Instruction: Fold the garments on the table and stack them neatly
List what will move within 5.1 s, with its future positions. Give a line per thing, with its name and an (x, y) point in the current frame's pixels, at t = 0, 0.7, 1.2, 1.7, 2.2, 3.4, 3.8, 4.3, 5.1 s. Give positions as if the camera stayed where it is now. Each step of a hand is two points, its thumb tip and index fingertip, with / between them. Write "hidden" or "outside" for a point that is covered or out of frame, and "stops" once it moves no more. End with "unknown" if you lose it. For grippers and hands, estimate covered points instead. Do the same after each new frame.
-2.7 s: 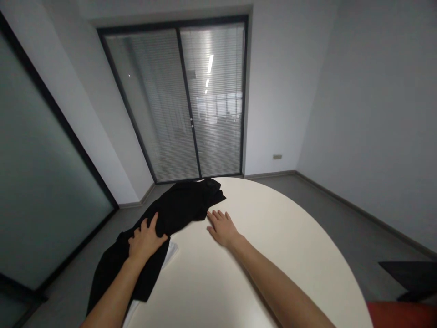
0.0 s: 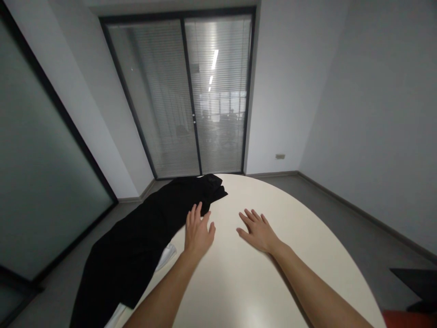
black T-shirt with pink lettering: (149, 237) (152, 233) (163, 239) (180, 241) (181, 249) (215, 240) (221, 235) (217, 230) (214, 231)
left hand: (211, 223)/(211, 212) (209, 221)/(210, 205) (223, 234)/(228, 216) (225, 242)/(226, 215) (231, 244)/(227, 213) (217, 224)/(197, 203) (213, 224)/(212, 210) (202, 221)/(195, 201) (191, 222)/(193, 205)

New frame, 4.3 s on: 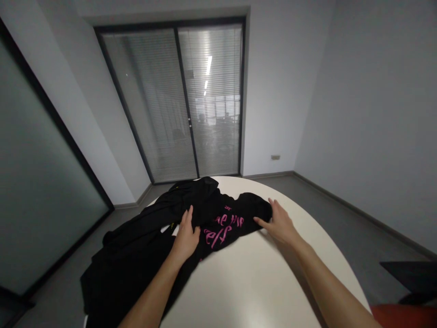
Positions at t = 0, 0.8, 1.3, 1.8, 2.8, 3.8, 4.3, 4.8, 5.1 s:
black T-shirt with pink lettering: (213, 232) (211, 233) (215, 234) (213, 233) (215, 239) (228, 230) (226, 225) (228, 231) (230, 232)
left hand: (199, 224)/(191, 205) (188, 225)/(190, 209) (210, 238)/(200, 213) (199, 221)/(203, 220) (200, 224)/(196, 217) (217, 252)/(221, 235) (196, 218)/(197, 217) (187, 215)/(187, 205) (215, 265)/(220, 239)
right hand: (255, 217)/(267, 199) (266, 213)/(262, 210) (255, 218)/(255, 216) (255, 208)/(259, 205) (232, 257)/(228, 252) (256, 217)/(250, 211) (262, 228)/(245, 221) (265, 210)/(267, 212) (257, 216)/(256, 215)

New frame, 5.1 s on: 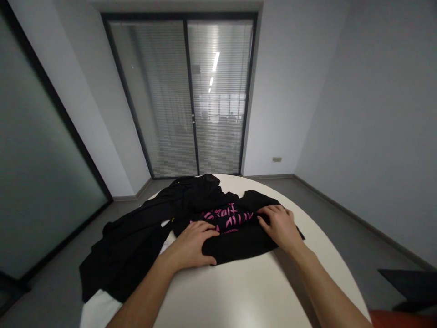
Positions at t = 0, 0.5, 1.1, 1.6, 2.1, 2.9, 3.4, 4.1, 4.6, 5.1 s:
black T-shirt with pink lettering: (231, 231) (230, 226) (230, 227) (231, 253) (231, 257) (231, 258) (229, 257) (230, 258) (231, 260) (232, 261)
left hand: (214, 262)/(221, 236) (209, 236)/(207, 231) (212, 242)/(213, 240) (216, 287)/(218, 284) (217, 281)/(222, 236) (217, 249)/(219, 230) (213, 236)/(215, 230) (202, 223)/(197, 208) (201, 227)/(201, 224) (206, 225)/(199, 233)
right hand: (259, 216)/(258, 214) (239, 258)/(236, 245) (239, 236)/(235, 234) (245, 302)/(243, 305) (241, 274)/(232, 239) (242, 244)/(241, 232) (249, 232)/(252, 234) (257, 221)/(263, 201) (258, 218)/(262, 222) (260, 213)/(260, 214)

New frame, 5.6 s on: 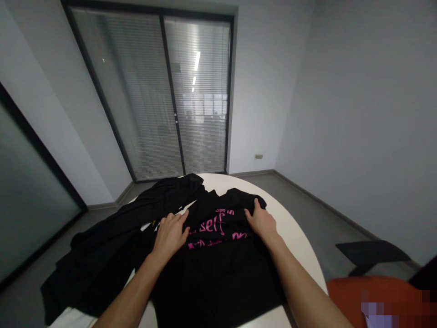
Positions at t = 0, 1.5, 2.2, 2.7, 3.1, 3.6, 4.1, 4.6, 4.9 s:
black T-shirt with pink lettering: (215, 255) (218, 255) (221, 260) (218, 259) (210, 253) (206, 243) stops
left hand: (187, 227)/(188, 210) (183, 218)/(182, 215) (205, 248)/(200, 232) (189, 226)/(190, 225) (163, 193)/(164, 195) (172, 177)/(162, 162) (172, 200)/(178, 191) (185, 196)/(187, 194) (183, 191)/(181, 176)
right hand: (247, 209)/(256, 200) (258, 198)/(261, 196) (246, 205)/(249, 197) (248, 211)/(249, 207) (250, 199)/(251, 198) (234, 180)/(237, 172) (230, 194)/(230, 191) (225, 189)/(227, 189) (223, 188)/(223, 175)

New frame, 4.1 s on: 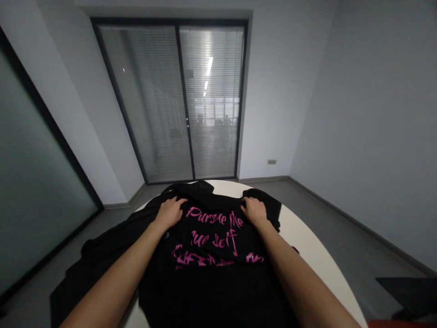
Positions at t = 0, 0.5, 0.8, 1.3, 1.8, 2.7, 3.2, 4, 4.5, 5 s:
left hand: (181, 210)/(187, 200) (195, 206)/(197, 204) (193, 200)/(191, 184) (170, 202)/(171, 195) (179, 219)/(174, 204) (177, 235)/(182, 221) (187, 289)/(191, 273) (172, 259)/(178, 241) (159, 224)/(163, 221) (160, 219)/(161, 213)
right hand: (242, 206)/(243, 202) (238, 200)/(239, 200) (236, 199)/(236, 184) (272, 216)/(274, 215) (269, 202)/(270, 198) (275, 218)/(274, 203) (241, 240)/(242, 237) (240, 269)/(240, 254) (236, 277)/(232, 265) (231, 312)/(220, 269)

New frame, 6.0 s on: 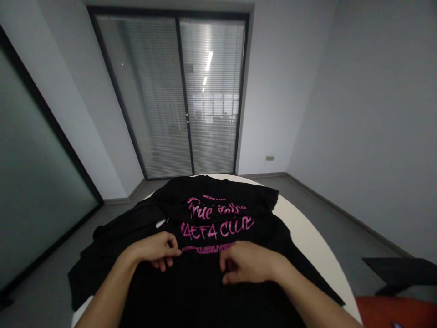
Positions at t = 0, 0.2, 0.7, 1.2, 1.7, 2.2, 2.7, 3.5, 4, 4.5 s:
black T-shirt with pink lettering: (215, 250) (217, 250) (219, 251) (220, 251) (219, 248) (219, 245) (217, 238) (217, 240) (217, 244) (219, 252)
left hand: (184, 255)/(176, 253) (183, 242)/(177, 243) (176, 235)/(175, 224) (169, 233)/(169, 228) (172, 227)/(169, 223) (174, 201)/(170, 191) (176, 185)/(174, 184) (210, 226)/(209, 228) (230, 310)/(230, 301) (227, 315)/(231, 311)
right hand: (230, 285)/(225, 273) (273, 232)/(274, 230) (289, 243)/(284, 231) (289, 239)/(281, 224) (280, 231)/(274, 219) (265, 195)/(275, 194) (257, 190)/(260, 187) (224, 223)/(226, 223) (236, 255)/(239, 250) outside/(253, 313)

